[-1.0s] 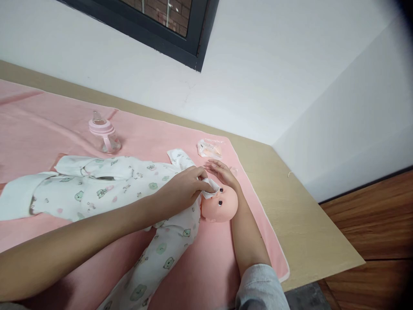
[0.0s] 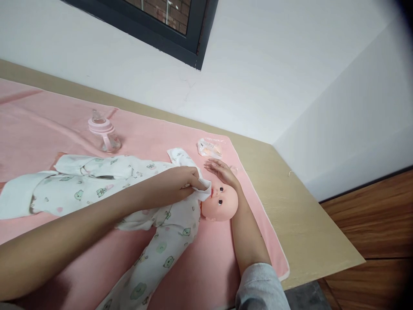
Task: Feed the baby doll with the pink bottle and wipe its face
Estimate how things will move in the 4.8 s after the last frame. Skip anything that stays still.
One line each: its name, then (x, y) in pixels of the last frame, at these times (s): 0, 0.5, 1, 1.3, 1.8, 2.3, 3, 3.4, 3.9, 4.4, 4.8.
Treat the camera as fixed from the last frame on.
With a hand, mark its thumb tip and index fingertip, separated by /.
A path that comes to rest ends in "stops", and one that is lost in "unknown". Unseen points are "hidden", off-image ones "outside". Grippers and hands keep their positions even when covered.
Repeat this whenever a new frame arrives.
white tissue: (203, 190) (204, 194) (201, 188) (202, 184) (205, 183) (208, 180) (209, 185) (206, 174) (191, 158) (185, 160) (217, 160)
left hand: (189, 187)/(197, 201) (195, 191)/(190, 203) (186, 187)/(194, 199) (187, 183)/(192, 195) (190, 183)/(203, 193) (193, 180)/(210, 187) (193, 184)/(211, 191) (195, 173)/(208, 177) (182, 157)/(190, 160) (179, 150)/(187, 153) (145, 114)/(151, 111)
right hand: (213, 164)/(210, 160) (213, 164)/(210, 161) (213, 165)/(210, 161) (213, 165)/(209, 161) (213, 165)/(209, 161) (212, 165)/(209, 161) (212, 165)/(209, 161) (212, 165)/(209, 161) (225, 157)/(216, 160) (198, 167)/(184, 168) (226, 155)/(221, 153)

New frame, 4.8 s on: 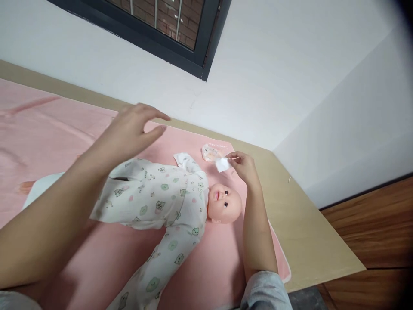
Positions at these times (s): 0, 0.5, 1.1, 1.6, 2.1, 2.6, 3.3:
white tissue: (222, 164) (219, 146) (214, 153) (214, 153) (214, 153) (214, 153) hidden
pink baby bottle: (118, 136) (118, 136) (118, 136) (118, 137) (132, 124) (188, 148) (195, 154)
clear bottle cap: (236, 174) (236, 174) (236, 174) (234, 177) (239, 167) (252, 143) (215, 147)
left hand: (165, 124)/(168, 120) (78, 87)/(81, 86) (98, 127)/(98, 110) (126, 141)/(121, 133) (137, 131)/(134, 115) (186, 160)/(191, 125) (193, 170)/(201, 130)
right hand: (230, 160)/(226, 158) (226, 153)/(224, 145) (239, 163)/(236, 159) (232, 175)/(242, 169) unknown

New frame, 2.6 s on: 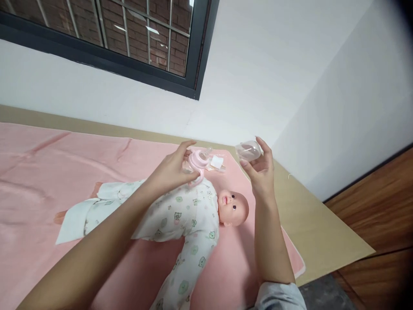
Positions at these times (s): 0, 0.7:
clear bottle cap: (248, 151) (219, 160)
left hand: (197, 173)/(196, 143) (205, 180)/(206, 147)
right hand: (243, 162)/(256, 138) (204, 180)/(227, 143)

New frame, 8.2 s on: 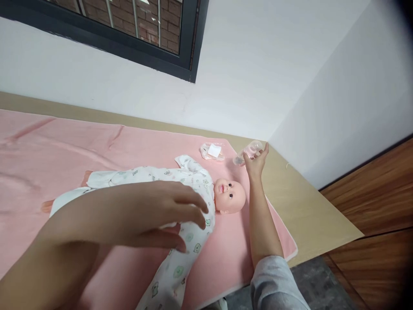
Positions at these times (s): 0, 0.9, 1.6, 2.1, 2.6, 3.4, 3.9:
pink baby bottle: hidden (195, 157) (132, 130) (117, 142) (117, 149) (128, 154) (143, 159)
clear bottle cap: hidden (209, 145) (247, 142) (236, 169) (236, 170) (236, 170) (242, 168)
left hand: (189, 243)/(205, 235) (196, 172)/(200, 149) (148, 137)/(144, 121) (125, 149)/(118, 129) (125, 154)/(123, 140) unknown

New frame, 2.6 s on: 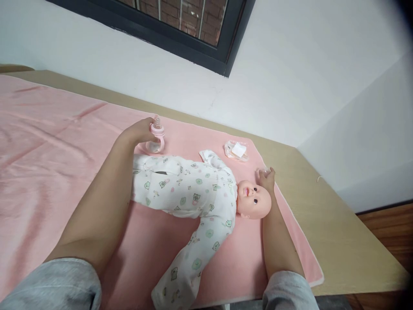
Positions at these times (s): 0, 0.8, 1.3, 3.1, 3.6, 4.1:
pink baby bottle: (156, 135) (170, 141) (191, 149) stops
clear bottle cap: (262, 173) (262, 173) (271, 173) stops
baby doll in white pajamas: (186, 187) (186, 187) (186, 187) (193, 203) (196, 204) (183, 189)
right hand: (261, 170)/(271, 167) (262, 169)/(270, 167) (276, 168)/(278, 166) unknown

